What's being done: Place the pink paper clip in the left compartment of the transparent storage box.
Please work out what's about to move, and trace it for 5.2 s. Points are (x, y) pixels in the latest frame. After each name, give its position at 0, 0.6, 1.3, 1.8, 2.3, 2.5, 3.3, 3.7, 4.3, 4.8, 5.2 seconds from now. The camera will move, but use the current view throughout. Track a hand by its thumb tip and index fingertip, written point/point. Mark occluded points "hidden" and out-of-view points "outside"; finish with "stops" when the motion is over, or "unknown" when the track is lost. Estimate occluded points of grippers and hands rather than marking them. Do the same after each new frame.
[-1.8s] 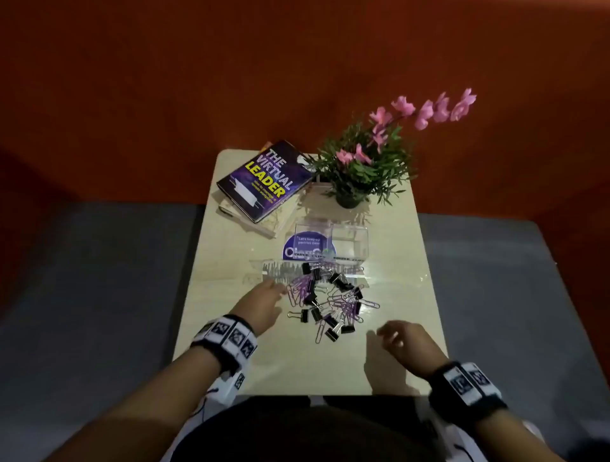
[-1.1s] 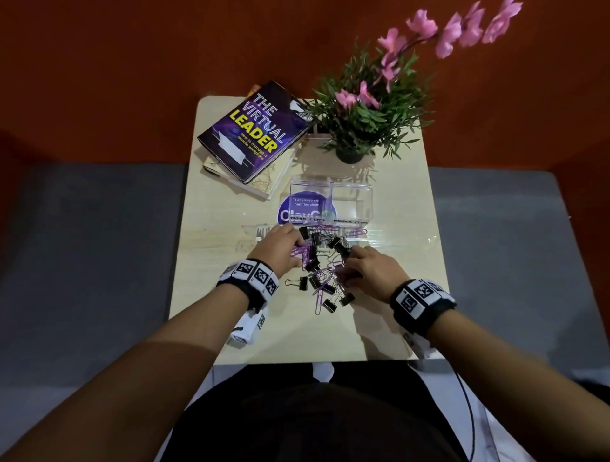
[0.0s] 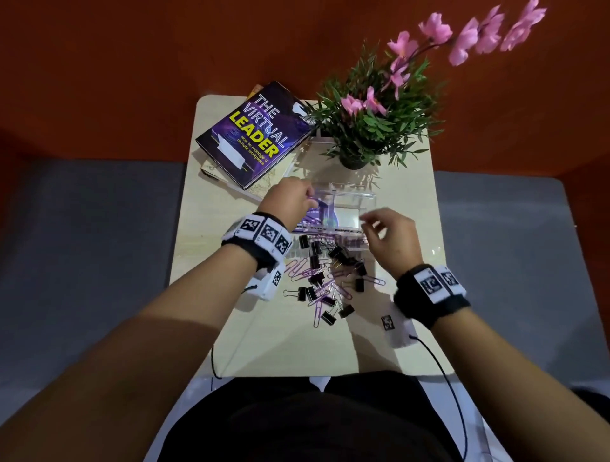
bunch of pink paper clips: (315, 203) (307, 213) (307, 213) (307, 213) hidden hidden hidden hidden hidden hidden hidden
pink paper clip: hidden hidden (370, 279) (372, 255) (328, 211) hidden hidden hidden hidden hidden hidden
bunch of pink paper clips: hidden hidden hidden hidden hidden hidden (300, 265) (296, 260) (291, 252) (296, 254) (301, 255)
bunch of pink paper clips: hidden hidden hidden hidden hidden hidden hidden hidden (391, 260) (371, 262) (356, 264)
left hand: (316, 201)/(310, 198) (310, 268)/(290, 257) (285, 262)/(292, 253) (283, 270)/(286, 272) (294, 279)/(292, 284) (293, 262)/(296, 263) (310, 267)/(299, 262) (304, 266)/(296, 273) (288, 261)/(297, 257) (332, 283)/(327, 283) (316, 259)/(313, 266)
right hand: (366, 224)/(359, 220) (362, 250)/(359, 247) (376, 280)/(379, 272) (373, 258)/(378, 261) (331, 216)/(321, 203) (370, 257)/(362, 256) (365, 273)/(361, 266) (346, 284)/(342, 268) (386, 263)/(381, 258) (344, 291)/(345, 289) (355, 262)/(360, 270)

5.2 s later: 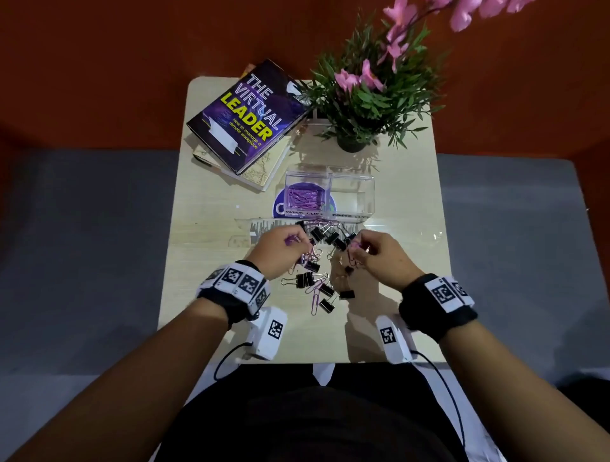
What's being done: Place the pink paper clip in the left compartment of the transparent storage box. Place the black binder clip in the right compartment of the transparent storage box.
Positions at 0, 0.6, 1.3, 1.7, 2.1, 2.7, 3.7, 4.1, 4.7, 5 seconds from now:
bunch of pink paper clips: (296, 242) (303, 186) hidden hidden hidden hidden hidden hidden hidden hidden
bunch of pink paper clips: (354, 251) (320, 186) hidden hidden hidden hidden hidden hidden hidden hidden
bunch of black binder clips: hidden hidden hidden hidden hidden hidden hidden (306, 260) (310, 249) (322, 228)
bunch of black binder clips: hidden hidden hidden hidden hidden (376, 272) (376, 272) (376, 272) (350, 258) (353, 262)
left hand: (312, 246)/(310, 253) (297, 188)/(296, 178) (293, 233)/(297, 230) (298, 233)/(293, 229) (289, 232)/(295, 231) (315, 280)/(307, 273) (297, 179)/(294, 174) (307, 258)/(310, 228) (307, 261)/(314, 245) (326, 239)/(331, 228)
right hand: (353, 248)/(358, 257) (322, 194)/(318, 189) (351, 244)/(344, 242) (328, 240)/(334, 242) (349, 239)/(349, 239) (310, 303)/(325, 299) (320, 203)/(310, 190) (359, 288)/(378, 242) (335, 271)/(342, 254) (340, 272)/(346, 264)

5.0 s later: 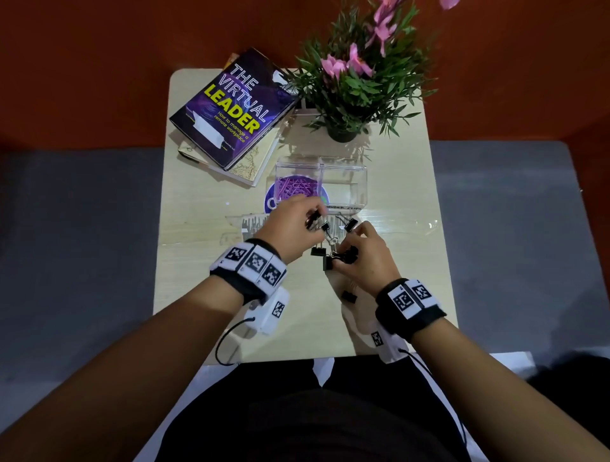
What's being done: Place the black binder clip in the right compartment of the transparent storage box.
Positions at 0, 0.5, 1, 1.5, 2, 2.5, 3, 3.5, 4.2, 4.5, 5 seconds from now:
bunch of black binder clips: (315, 221) (334, 191) (334, 191) (334, 191) (334, 191) (334, 191) hidden hidden hidden hidden hidden
bunch of black binder clips: (348, 254) (349, 253) (344, 185) hidden hidden hidden hidden hidden hidden hidden hidden
black binder clip: (272, 277) (272, 277) (282, 270) (284, 261) (299, 240) (316, 216) (334, 189) hidden hidden hidden hidden
black binder clip: (328, 263) (328, 263) (328, 263) (328, 263) (328, 263) (322, 261) (351, 228) (342, 186) hidden hidden hidden
black binder clip: (351, 225) (351, 225) (351, 225) (351, 225) (351, 225) (351, 225) (351, 225) (351, 225) (360, 235) hidden hidden
left hand: (319, 233)/(324, 221) (311, 213)/(312, 191) (293, 280)/(288, 241) (288, 263)/(285, 258) (292, 231)/(296, 239) (318, 251)/(307, 263) (329, 196)/(322, 207) (313, 206)/(319, 197) (293, 240)/(295, 236) (316, 233)/(324, 217) (317, 235)/(314, 219)
right hand: (335, 265)/(341, 256) (342, 259)/(342, 255) (339, 188)/(340, 183) (330, 263)/(327, 257) (352, 258)/(338, 260) (328, 263)/(335, 260) (351, 242)/(351, 242) (349, 191)/(338, 182) (357, 238)/(354, 226) (365, 242)/(364, 246) (330, 244)/(340, 240)

